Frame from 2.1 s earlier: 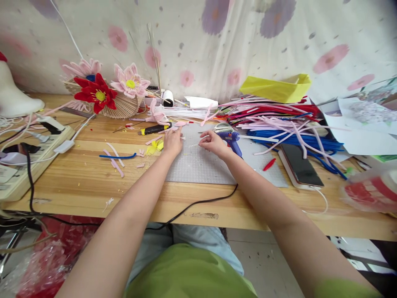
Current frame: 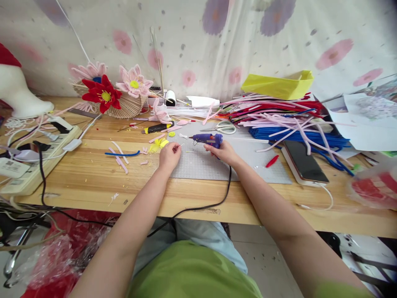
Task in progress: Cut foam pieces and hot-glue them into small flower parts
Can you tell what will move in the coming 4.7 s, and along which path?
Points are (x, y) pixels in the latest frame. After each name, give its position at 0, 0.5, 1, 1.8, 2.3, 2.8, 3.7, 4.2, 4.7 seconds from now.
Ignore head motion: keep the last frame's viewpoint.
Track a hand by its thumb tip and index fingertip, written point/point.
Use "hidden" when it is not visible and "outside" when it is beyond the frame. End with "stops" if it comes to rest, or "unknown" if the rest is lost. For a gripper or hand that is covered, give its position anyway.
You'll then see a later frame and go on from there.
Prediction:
blue hot glue gun: (208, 139) (204, 144) (204, 144) (204, 144) (217, 135) (210, 139) (203, 145) (207, 141) (226, 133)
left hand: (180, 147)/(181, 149) (180, 148)/(181, 150) (180, 148)/(181, 150) (180, 148)/(181, 150) (179, 145)/(180, 146) (178, 146)/(180, 146) (180, 146)/(181, 147) (179, 146)/(180, 146) (155, 135)/(156, 135)
right hand: (204, 145)/(206, 148) (198, 150)/(199, 148) (198, 151)/(197, 146) (199, 150)/(197, 146) (211, 141)/(213, 143) (205, 145)/(206, 145) (198, 150)/(196, 146) (203, 146)/(204, 144) (222, 141)/(226, 139)

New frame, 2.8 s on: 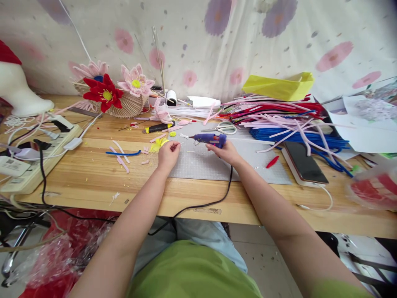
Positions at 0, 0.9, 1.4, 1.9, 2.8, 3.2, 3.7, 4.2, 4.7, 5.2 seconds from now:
blue hot glue gun: (211, 139) (204, 145) (209, 141) (227, 133) stops
small yellow foam piece: hidden hidden hidden hidden hidden (168, 150) (174, 147) (193, 149) (189, 154) (189, 153)
thin white flower stamen: (181, 143) (183, 144) (182, 144) hidden hidden hidden hidden (188, 153) stops
left hand: (180, 145)/(181, 146) (181, 146)/(182, 147) (180, 146)/(181, 146) (156, 134)/(157, 135) (157, 134)/(157, 136) (153, 133)/(154, 135) (155, 132)/(155, 135) (187, 154)/(185, 155) stops
right hand: (206, 145)/(207, 145) (199, 150)/(197, 146) (204, 146)/(205, 144) (223, 141)/(227, 139) (172, 149)/(168, 145) (172, 148)/(168, 144) (178, 146)/(176, 140) (198, 146)/(197, 140) (193, 149)/(190, 143) (193, 148)/(190, 142)

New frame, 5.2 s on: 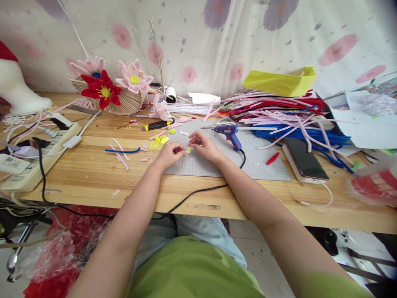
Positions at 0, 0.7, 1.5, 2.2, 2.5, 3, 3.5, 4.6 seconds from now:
thin white flower stamen: (186, 150) (186, 149) (186, 149) (186, 148) (185, 148) hidden hidden (180, 143)
left hand: (184, 152)/(184, 153) (184, 152)/(186, 153) (183, 150)/(184, 152) (183, 150)/(184, 150) (183, 150)/(184, 151) (184, 150)/(184, 151) (183, 150)/(182, 151) (178, 143)/(178, 145)
right hand: (192, 145)/(189, 139) (193, 144)/(190, 138) (193, 144)/(191, 138) (192, 145)/(190, 138) (192, 146)/(189, 138) (187, 149)/(189, 137) (187, 152)/(186, 136) (198, 150)/(193, 143)

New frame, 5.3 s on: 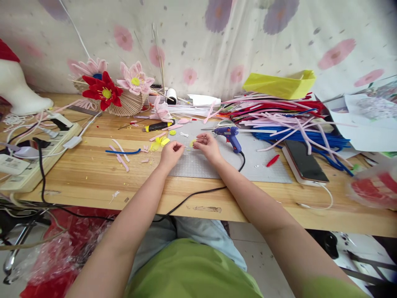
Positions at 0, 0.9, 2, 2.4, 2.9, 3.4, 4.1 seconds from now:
small yellow foam piece: (193, 142) (188, 144) (185, 143) (194, 137) (190, 139) (189, 143) (190, 143)
left hand: (183, 146)/(183, 149) (185, 148)/(183, 151) (185, 147)/(185, 147) (175, 138)/(175, 138) (189, 139)/(191, 145) (190, 142)/(190, 148) (190, 142)/(187, 145)
right hand: (193, 142)/(198, 138) (187, 148)/(193, 138) (187, 145)/(193, 137) (194, 140)/(198, 134) (190, 141)/(194, 137) stops

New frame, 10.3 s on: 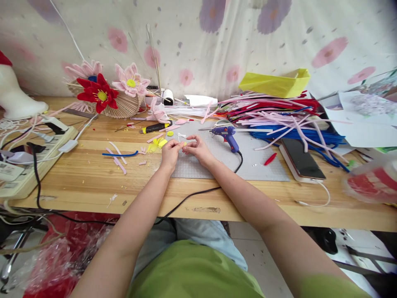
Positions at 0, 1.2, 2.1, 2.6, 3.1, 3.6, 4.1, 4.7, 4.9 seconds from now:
left hand: (186, 140)/(179, 149) (187, 143)/(185, 144) (187, 142)/(181, 146) (185, 142)/(183, 145) (185, 142)/(185, 142) (186, 143)/(184, 144) (188, 143)/(182, 146) (186, 142)/(185, 143) (187, 142)/(184, 143)
right hand: (181, 148)/(188, 139) (187, 141)/(194, 137) (184, 147)/(189, 138) stops

